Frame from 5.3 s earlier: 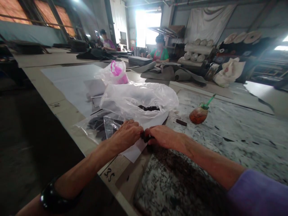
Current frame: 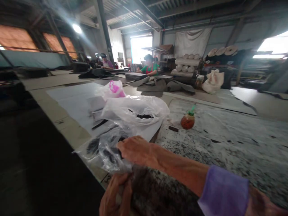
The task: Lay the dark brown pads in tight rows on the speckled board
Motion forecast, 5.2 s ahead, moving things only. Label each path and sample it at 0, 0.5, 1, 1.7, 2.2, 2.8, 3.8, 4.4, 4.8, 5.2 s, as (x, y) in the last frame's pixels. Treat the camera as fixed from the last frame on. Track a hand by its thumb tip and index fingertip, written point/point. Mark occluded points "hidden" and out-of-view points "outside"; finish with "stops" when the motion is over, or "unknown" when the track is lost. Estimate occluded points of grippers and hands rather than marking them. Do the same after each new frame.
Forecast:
clear plastic bag of pads: (103, 153) (111, 155) (108, 149) stops
stack of dark brown pads: (121, 146) (134, 149) (146, 163) (151, 168) (151, 167) (150, 171) (145, 167) stops
dark brown pad: hidden hidden hidden (176, 150) hidden hidden (166, 150) (163, 146) stops
dark brown pad: hidden hidden hidden hidden hidden (166, 173) (167, 172) (167, 172) (166, 175) (180, 158)
left hand: (129, 184)/(129, 177) (131, 189)/(132, 182) (136, 153)/(138, 147) (144, 157)/(145, 152) (144, 160)/(144, 152) (143, 159)/(144, 153) (147, 151)/(149, 148) stops
right hand: (123, 153)/(121, 153) (138, 146)/(141, 148) (146, 157)/(145, 159) (174, 148)/(168, 146) (173, 139)/(167, 135) (173, 182)/(172, 182) (169, 150)/(174, 153) (167, 146)/(171, 145) (171, 180)/(167, 179) (177, 156)/(179, 156)

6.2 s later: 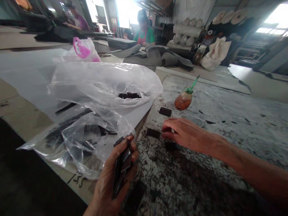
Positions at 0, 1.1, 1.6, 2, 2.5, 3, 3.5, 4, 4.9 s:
stack of dark brown pads: (122, 165) (123, 167) (123, 167) (123, 167) (122, 165) (122, 166) (126, 166) (159, 178) (193, 188)
dark brown pad: (171, 146) (175, 138) (175, 142) (167, 138) stops
dark brown pad: (135, 196) (135, 196) (135, 196) (135, 196) (132, 202) (181, 150) (185, 143) (182, 143) (182, 142)
left hand: (128, 143)/(131, 140) (128, 145)/(132, 140) (130, 144)/(132, 140) (130, 144)/(132, 141) (127, 145)/(131, 141) (128, 145)/(132, 140) (132, 146)/(136, 140) (164, 152)/(165, 151) (209, 171)/(201, 165)
right hand: (164, 137)/(166, 137) (176, 143)/(176, 143) (175, 144)/(173, 141) (167, 140)/(166, 134) (142, 208)/(139, 192) (185, 151)/(188, 153) (188, 140)/(191, 141) (186, 143)/(189, 145) (198, 172)/(200, 171)

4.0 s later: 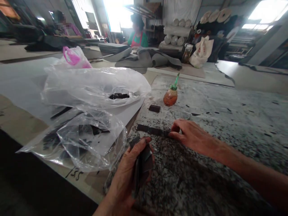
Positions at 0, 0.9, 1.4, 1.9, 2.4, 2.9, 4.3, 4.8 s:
stack of dark brown pads: (142, 162) (170, 167) (161, 161) (169, 160) (193, 173) (180, 160) (190, 165) (196, 167)
dark brown pad: hidden (180, 144) (182, 138) (183, 137) stops
dark brown pad: hidden hidden hidden hidden hidden (197, 147) (202, 143) (200, 141)
left hand: (146, 140)/(149, 141) (182, 151)/(179, 149) (167, 145)/(168, 146) (180, 149)/(180, 149) (213, 162)/(203, 162) (192, 150)/(190, 158) (205, 161)/(204, 168) (209, 162)/(206, 170)
right hand: (170, 134)/(173, 135) (175, 155)/(178, 154) (193, 138)/(193, 138) (187, 140)/(187, 140) (201, 163)/(200, 162) (210, 147)/(199, 138) (204, 149)/(199, 147) (199, 155)/(201, 153)

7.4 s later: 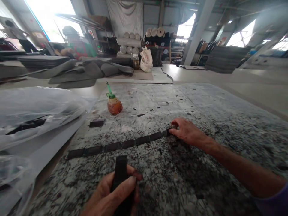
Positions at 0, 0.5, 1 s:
dark brown pad: hidden (163, 174) (180, 125)
right hand: (171, 131)/(171, 127) (168, 170)/(169, 167) (184, 126)/(187, 129)

